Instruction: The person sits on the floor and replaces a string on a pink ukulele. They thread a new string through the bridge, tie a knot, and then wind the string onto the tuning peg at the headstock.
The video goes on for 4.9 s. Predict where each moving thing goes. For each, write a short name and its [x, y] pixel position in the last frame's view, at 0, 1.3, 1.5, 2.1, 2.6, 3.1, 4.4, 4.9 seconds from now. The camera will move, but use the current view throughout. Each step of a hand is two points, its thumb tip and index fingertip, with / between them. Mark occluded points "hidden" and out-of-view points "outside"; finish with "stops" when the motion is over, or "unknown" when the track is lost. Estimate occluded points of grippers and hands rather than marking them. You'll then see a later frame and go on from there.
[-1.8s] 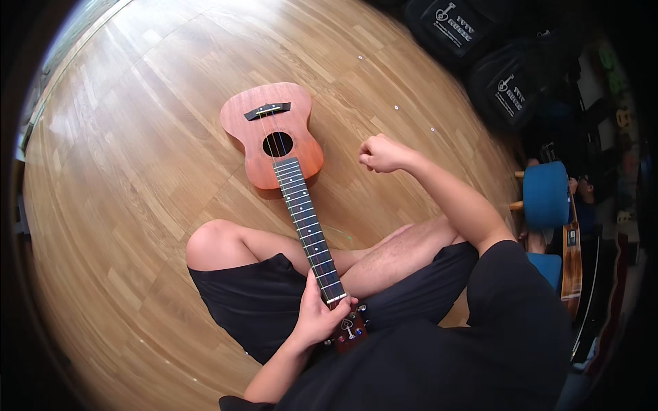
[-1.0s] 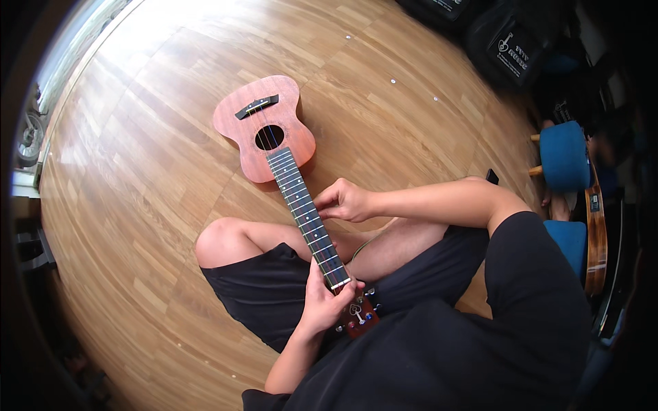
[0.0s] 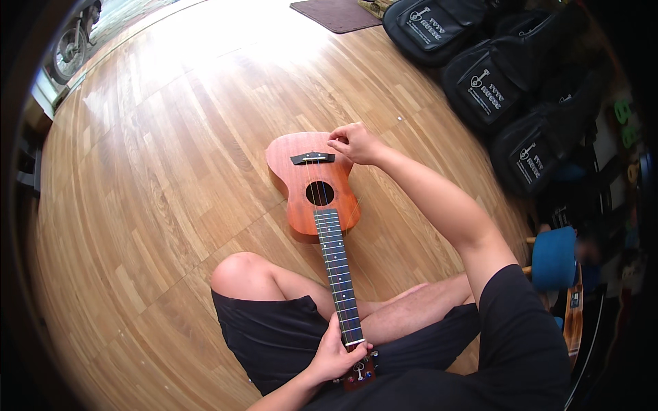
thin green ukulele string: hidden [352, 191] [350, 188] [352, 193] [324, 144] [349, 190] [348, 198] [356, 210]

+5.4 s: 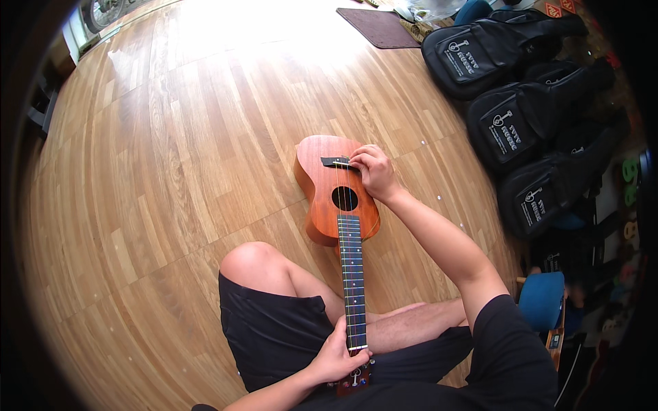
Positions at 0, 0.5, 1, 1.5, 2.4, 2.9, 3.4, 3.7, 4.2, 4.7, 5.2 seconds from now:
thin green ukulele string: [372, 221] [373, 222] [357, 164] [354, 153] [358, 146] [372, 232] [374, 255] [374, 232] [379, 210] [354, 322] [346, 320]
left hand: [369, 350]/[362, 321] [371, 349]/[362, 320] [370, 348]/[361, 319] [370, 349]/[362, 320] [368, 350]/[361, 320] [369, 350]/[362, 321] [368, 350]/[361, 322] [368, 350]/[362, 322] [367, 350]/[361, 320] [357, 346]/[347, 311] [352, 344]/[350, 299]
right hand: [355, 162]/[354, 163] [361, 163]/[358, 163] [363, 164]/[360, 159] [356, 151]/[356, 149] [356, 148]/[352, 150] [352, 155]/[354, 154] [359, 160]/[354, 159] [357, 155]/[354, 156] [378, 194]/[388, 209] [350, 286]/[347, 289] [344, 294]/[330, 274]

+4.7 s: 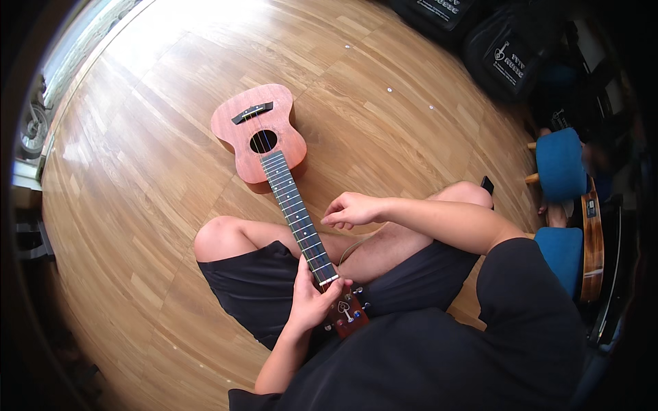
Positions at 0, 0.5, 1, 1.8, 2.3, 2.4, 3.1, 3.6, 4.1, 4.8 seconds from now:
thin green ukulele string: [347, 252] [330, 255] [316, 187] [428, 231] [444, 287] [443, 283] [436, 283] [440, 289] [437, 290] [444, 282]
left hand: [342, 279]/[320, 246] [332, 278]/[295, 236] [324, 218]/[322, 185] [411, 235]/[416, 223] [411, 252]/[424, 234] [410, 254]/[424, 235] [407, 257]/[416, 240] [408, 259]/[415, 246] [404, 252]/[408, 238] [389, 254]/[397, 248]
right hand: [323, 219]/[328, 223] [310, 230]/[294, 216] [322, 171]/[316, 181] [436, 234]/[437, 226] [440, 246]/[435, 236] [441, 249]/[437, 238] [438, 250]/[435, 242] [436, 253]/[432, 246] [428, 247]/[421, 238] [448, 223]/[439, 231]

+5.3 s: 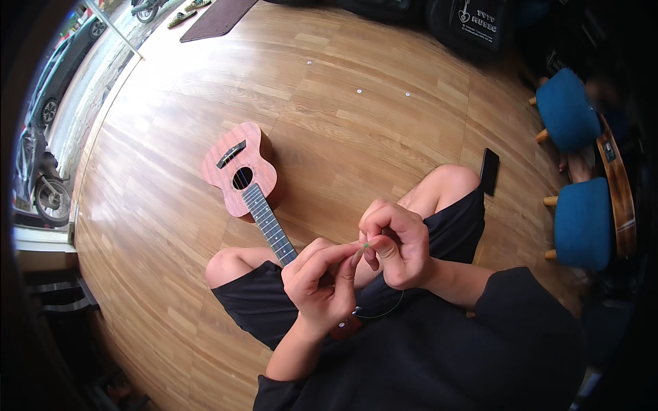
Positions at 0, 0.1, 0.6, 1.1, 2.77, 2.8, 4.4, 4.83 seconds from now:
thin green ukulele string: [399, 301] [402, 302] [404, 293] [296, 158] [334, 259] [333, 259] [259, 146] [334, 268]
left hand: [354, 251]/[353, 248] [352, 249]/[351, 248] [337, 232]/[340, 230] [285, 169]/[283, 162] [243, 175]/[243, 161] [244, 175]/[244, 160] [251, 153]/[252, 151] [231, 143]/[235, 143]
right hand: [372, 241]/[370, 239] [369, 237]/[368, 239] [354, 211]/[344, 211] [290, 163]/[277, 167] [337, 260]/[317, 245] [338, 259]/[320, 244] [286, 133]/[285, 130] [238, 135]/[238, 133]

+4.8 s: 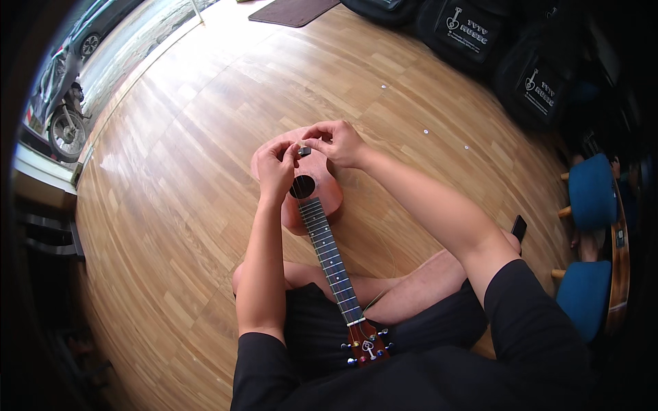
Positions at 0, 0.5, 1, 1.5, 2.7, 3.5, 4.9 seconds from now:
thin green ukulele string: [370, 301] [373, 247] [376, 247] [384, 252] [381, 247] [384, 244] [386, 242]
left hand: [295, 146]/[298, 147] [284, 142]/[284, 141] [280, 150]/[287, 145] [286, 155]/[297, 145] stops
right hand: [307, 141]/[306, 139] [294, 137]/[292, 135] [302, 147]/[296, 145] [309, 143]/[306, 144] [309, 144]/[309, 145] [312, 148]/[301, 147] [303, 146]/[300, 145]

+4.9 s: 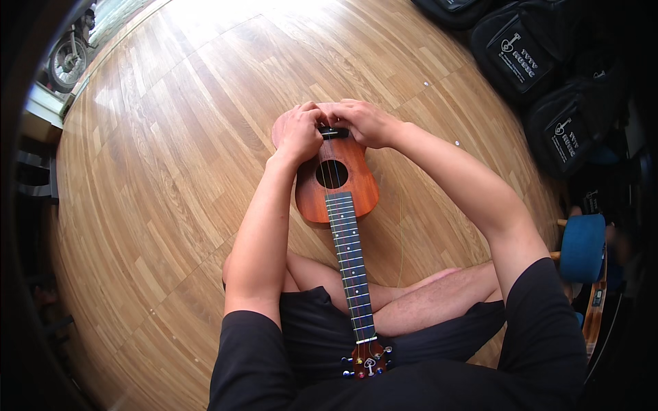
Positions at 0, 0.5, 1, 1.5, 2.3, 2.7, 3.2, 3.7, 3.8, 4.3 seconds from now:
thin green ukulele string: [402, 252] [404, 248] hidden hidden hidden [391, 255] [394, 241] [392, 226] [381, 185] [475, 350]
left hand: [315, 125]/[324, 124] [323, 127]/[331, 124] [343, 132]/[343, 131] [324, 133]/[336, 123] [329, 136]/[336, 129] [320, 131]/[329, 127] [323, 125]/[327, 123] [318, 123]/[327, 117] [332, 112]/[337, 109] [484, 233]/[494, 222]
right hand: [337, 123]/[334, 121] [349, 132]/[343, 125] [359, 134]/[356, 133] [342, 133]/[342, 130] [344, 135]/[347, 133] [345, 126]/[346, 125] [341, 118]/[342, 115] [353, 92]/[355, 96] [368, 91]/[366, 96] [501, 227]/[486, 220]

